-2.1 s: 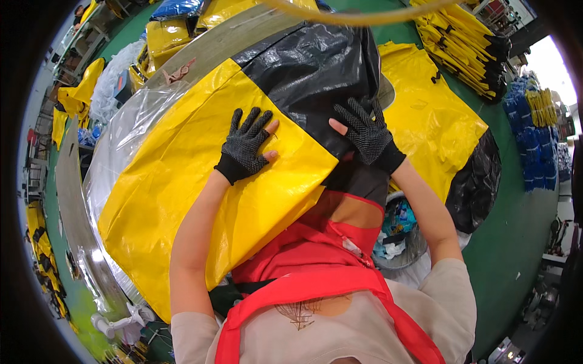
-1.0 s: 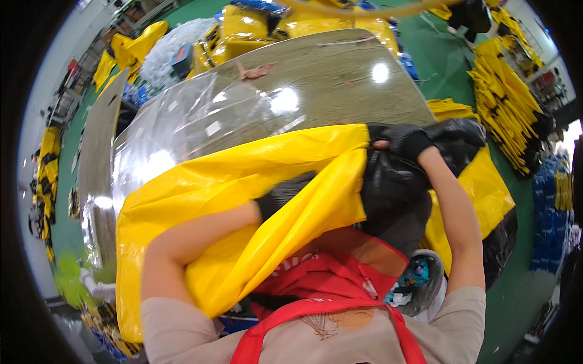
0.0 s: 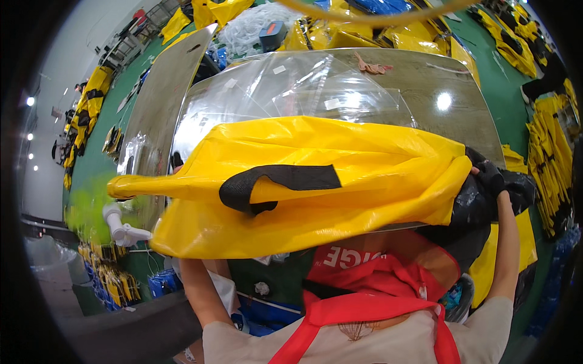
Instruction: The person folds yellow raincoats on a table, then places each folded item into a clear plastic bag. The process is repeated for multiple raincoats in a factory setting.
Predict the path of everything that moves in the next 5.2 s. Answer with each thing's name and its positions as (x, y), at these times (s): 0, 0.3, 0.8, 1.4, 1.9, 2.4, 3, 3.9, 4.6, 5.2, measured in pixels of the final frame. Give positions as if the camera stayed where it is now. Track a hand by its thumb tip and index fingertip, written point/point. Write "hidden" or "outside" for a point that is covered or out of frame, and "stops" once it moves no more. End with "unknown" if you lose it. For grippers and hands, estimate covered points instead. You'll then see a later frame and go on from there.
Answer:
yellow and black raincoat: (332, 182) (356, 183) (394, 188) (410, 188) (374, 181) (336, 181) (331, 182) (414, 184) (420, 225) (498, 158)
left hand: (183, 193)/(179, 184) (185, 185)/(183, 179) (199, 172)/(180, 154) (446, 200)/(446, 164) (440, 199)/(443, 169) (361, 190)/(361, 155) (190, 167)/(204, 170) (459, 191)/(469, 162) (451, 182)/(467, 175) (413, 176)/(431, 152)
right hand: (472, 169)/(475, 170) (482, 172)/(485, 173) (470, 173)/(481, 172) (503, 184)/(512, 172) (413, 213)/(419, 189) (372, 228)/(371, 193) (328, 185)/(336, 158) (359, 219)/(343, 211) (464, 220)/(464, 212) (506, 206)/(513, 190)

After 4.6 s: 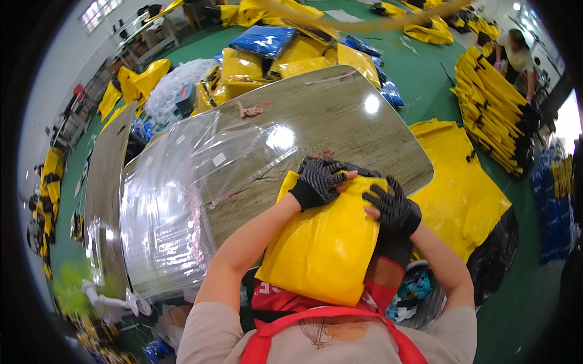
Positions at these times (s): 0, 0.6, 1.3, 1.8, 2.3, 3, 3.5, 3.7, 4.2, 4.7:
yellow and black raincoat: (323, 237) (364, 143) (352, 193) (354, 193) (376, 212) (343, 237) (277, 259) stops
clear plastic bag: (241, 157) (241, 157) (241, 157) (238, 154) (237, 154) (249, 170) (241, 165) (242, 159) (255, 164) (260, 161)
small pink rag: (252, 109) (252, 109) (250, 112) (242, 97) stops
left hand: (343, 185)/(356, 171) (266, 202)/(294, 171) (252, 111)/(247, 114) (237, 184)/(234, 184) (239, 185)/(234, 181) (263, 203)/(267, 189) (252, 222)/(256, 202) (250, 224)/(255, 206) (248, 228)/(239, 205) (248, 227)/(239, 211)
right hand: (372, 213)/(366, 207) (406, 182)/(410, 162) (387, 212)/(386, 199) (392, 211)/(389, 199) (414, 233)/(409, 217) (386, 249)/(381, 233) (332, 239)/(328, 235) (293, 160)/(300, 173) (303, 191)/(301, 195) (319, 193)/(321, 193)

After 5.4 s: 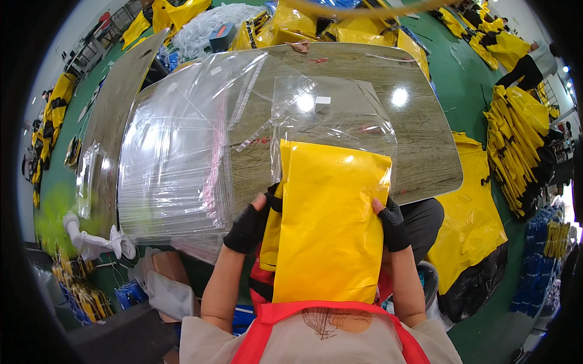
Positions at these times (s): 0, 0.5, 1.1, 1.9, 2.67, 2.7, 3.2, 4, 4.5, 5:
yellow and black raincoat: (328, 223) (327, 225) (333, 230) (341, 231) (346, 238) (348, 238) (329, 229) (325, 230) (339, 234) (333, 224)
clear plastic bag: (332, 132) (333, 134) (349, 149) (357, 154) (355, 177) (355, 180) (336, 192) (328, 200) (345, 209) (335, 215)
left hand: (273, 195)/(286, 194) (270, 195)/(283, 198) (290, 216)/(289, 219) (277, 193)/(272, 181) (313, 238)/(312, 221) (315, 246)/(316, 228) (292, 191)/(298, 177) (282, 167)/(291, 167) (314, 188)/(314, 180) (293, 293)/(290, 257)
right hand: (373, 201)/(368, 190) (388, 198)/(379, 203) (412, 183)/(402, 182) (394, 204)/(390, 200) (388, 219)/(378, 212) (392, 210)/(380, 204) (367, 240)/(364, 222) (367, 220)/(358, 215) (384, 220)/(376, 205) (361, 291)/(370, 255)

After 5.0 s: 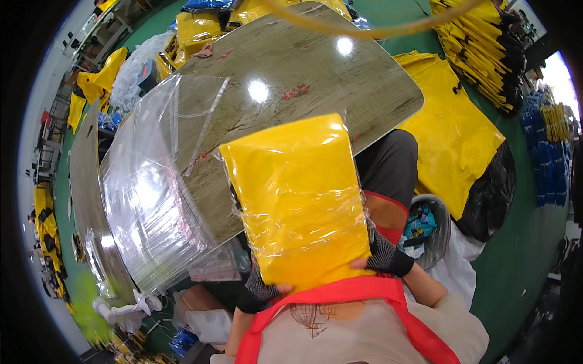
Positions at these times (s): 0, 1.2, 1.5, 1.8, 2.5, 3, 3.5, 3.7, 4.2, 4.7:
yellow and black raincoat: (299, 200) (284, 53) (297, 74) (313, 106) (230, 107) (281, 191) (280, 180) (278, 178) (257, 161) (253, 172)
clear plastic bag: (296, 191) (290, 59) (291, 73) (309, 105) (229, 94) (277, 181) (280, 170) (278, 168) (256, 153) (249, 163)
left hand: (289, 282)/(276, 247) (310, 153)/(298, 137) (329, 200)/(321, 170) (261, 161)/(237, 112) unknown
right hand: (353, 256)/(351, 216) (419, 108)/(399, 92) (403, 99)/(421, 70) (443, 122)/(478, 59) (514, 12)/(513, 7) (236, 138)/(239, 123) (231, 116)/(234, 111) (229, 117)/(231, 114) outside (299, 45)/(292, 59)

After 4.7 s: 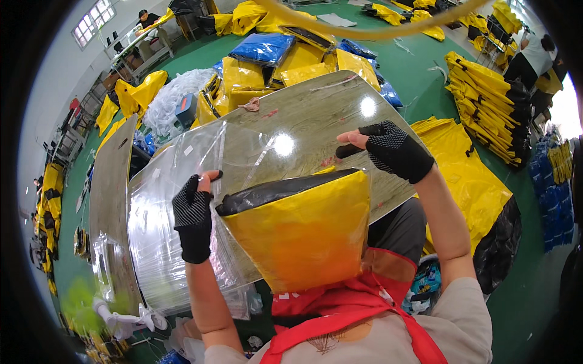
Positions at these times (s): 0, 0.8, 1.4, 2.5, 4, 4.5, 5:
yellow and black raincoat: (302, 227) (312, 235) (314, 240) (307, 44) stops
yellow and black raincoat: (469, 187) (469, 187) (469, 187) (474, 192) (301, 209) (309, 184) (280, 176)
clear plastic bag: (301, 220) (312, 233) (314, 239) (307, 44) stops
left hand: (204, 175)/(215, 176) (218, 218)/(223, 207) (334, 220)/(307, 197) (333, 199)/(329, 190) (160, 264)/(147, 247) (302, 192)/(296, 168) (302, 196)/(295, 168)
right hand: (353, 135)/(344, 142) (388, 196)/(382, 184) (404, 194)/(401, 177) (469, 177)/(469, 173) (392, 141)/(390, 130) (409, 128)/(416, 111) (359, 106)/(350, 97)

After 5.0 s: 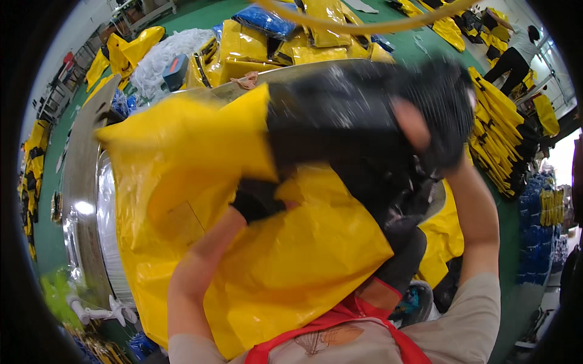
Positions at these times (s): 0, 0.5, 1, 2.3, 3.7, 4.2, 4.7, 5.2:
yellow and black raincoat: (273, 191) (249, 275) (248, 274) (360, 242) (207, 252) (236, 246) (208, 262) (208, 277)
left hand: (295, 207)/(291, 171) (246, 228)/(234, 196) (143, 251)/(133, 234) (345, 218)/(353, 188) (130, 272)/(119, 263) (140, 267)/(141, 264) (113, 271)/(118, 277) (110, 302)/(111, 294)
right hand: (392, 118)/(384, 104) (363, 244)/(339, 221) (372, 265)/(353, 261) (400, 269)/(401, 263) (414, 170)/(421, 172) (409, 174)/(415, 177) (407, 174)/(417, 176) (411, 171)/(422, 173)

